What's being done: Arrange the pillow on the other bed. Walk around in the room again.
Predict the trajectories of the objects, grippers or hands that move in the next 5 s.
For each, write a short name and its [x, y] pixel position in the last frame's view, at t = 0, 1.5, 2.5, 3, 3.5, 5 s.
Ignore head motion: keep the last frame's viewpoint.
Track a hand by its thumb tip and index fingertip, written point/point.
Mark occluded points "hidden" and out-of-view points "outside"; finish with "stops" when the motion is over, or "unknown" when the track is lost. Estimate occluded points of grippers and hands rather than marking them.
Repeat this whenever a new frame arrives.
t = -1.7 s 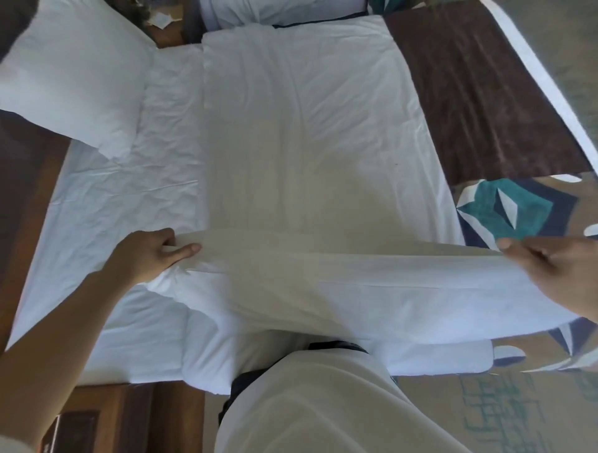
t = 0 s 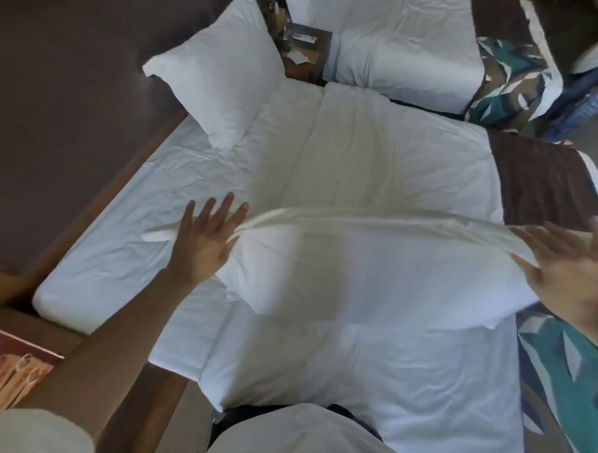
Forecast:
white pillow: [374, 271] [103, 176] [85, 176] [108, 184] [92, 177] [62, 250]
left hand: [231, 231]/[237, 203] [42, 196]/[17, 186] [14, 202]/outside [20, 227]/[2, 240] outside [226, 288]/[195, 246]
right hand: [517, 250]/[516, 227] [116, 111]/[115, 99] [99, 106]/[103, 103] unknown

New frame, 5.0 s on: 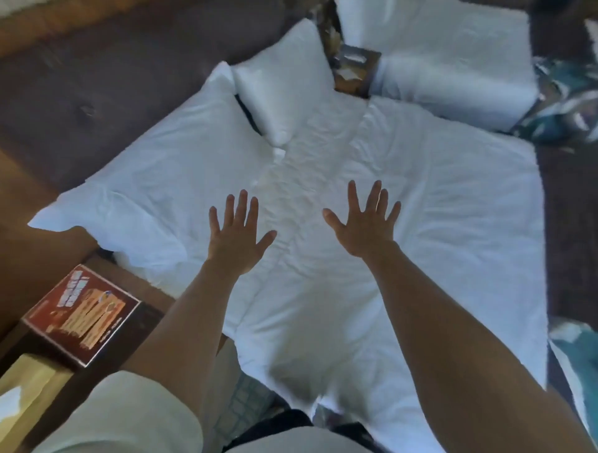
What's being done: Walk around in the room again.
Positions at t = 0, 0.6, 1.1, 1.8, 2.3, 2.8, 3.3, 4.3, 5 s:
left hand: [273, 229]/[251, 197] [377, 345]/[382, 302] outside outside outside outside outside outside outside
right hand: [327, 210]/[354, 184] [438, 389]/[494, 390] outside outside outside unknown

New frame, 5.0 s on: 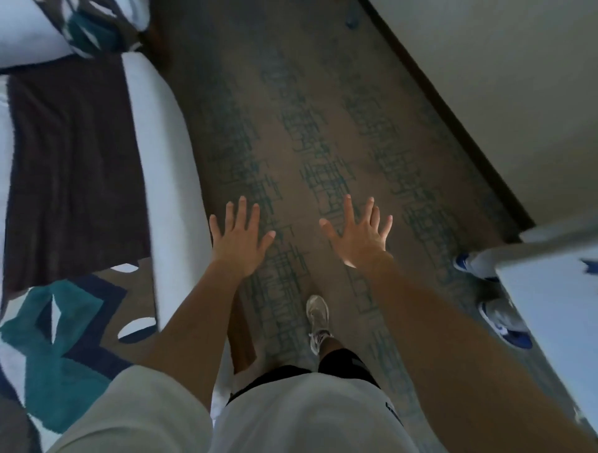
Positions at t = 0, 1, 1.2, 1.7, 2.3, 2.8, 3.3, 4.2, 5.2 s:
left hand: [271, 230]/[254, 203] [219, 101]/[195, 87] [200, 77]/[178, 65] [183, 34]/[164, 28] outside outside outside outside outside
right hand: [325, 220]/[351, 196] [261, 76]/[279, 58] [234, 49]/[252, 35] [213, 18]/[229, 6] outside outside outside outside outside

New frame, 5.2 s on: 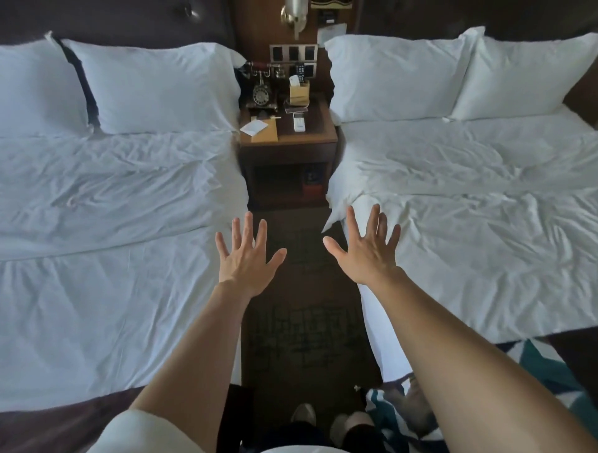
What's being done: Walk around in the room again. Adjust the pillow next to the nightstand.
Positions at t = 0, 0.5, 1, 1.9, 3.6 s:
white pillow: [159, 89] [159, 89] [159, 89] [159, 89] [184, 87]
left hand: [284, 246]/[262, 217] [280, 184]/[258, 164] [265, 138]/[242, 124] [190, 73]/[172, 65] [130, 52]/[128, 50]
right hand: [328, 235]/[353, 206] [319, 167]/[336, 144] [294, 121]/[303, 103] [217, 67]/[223, 47] [219, 71]/[223, 70]

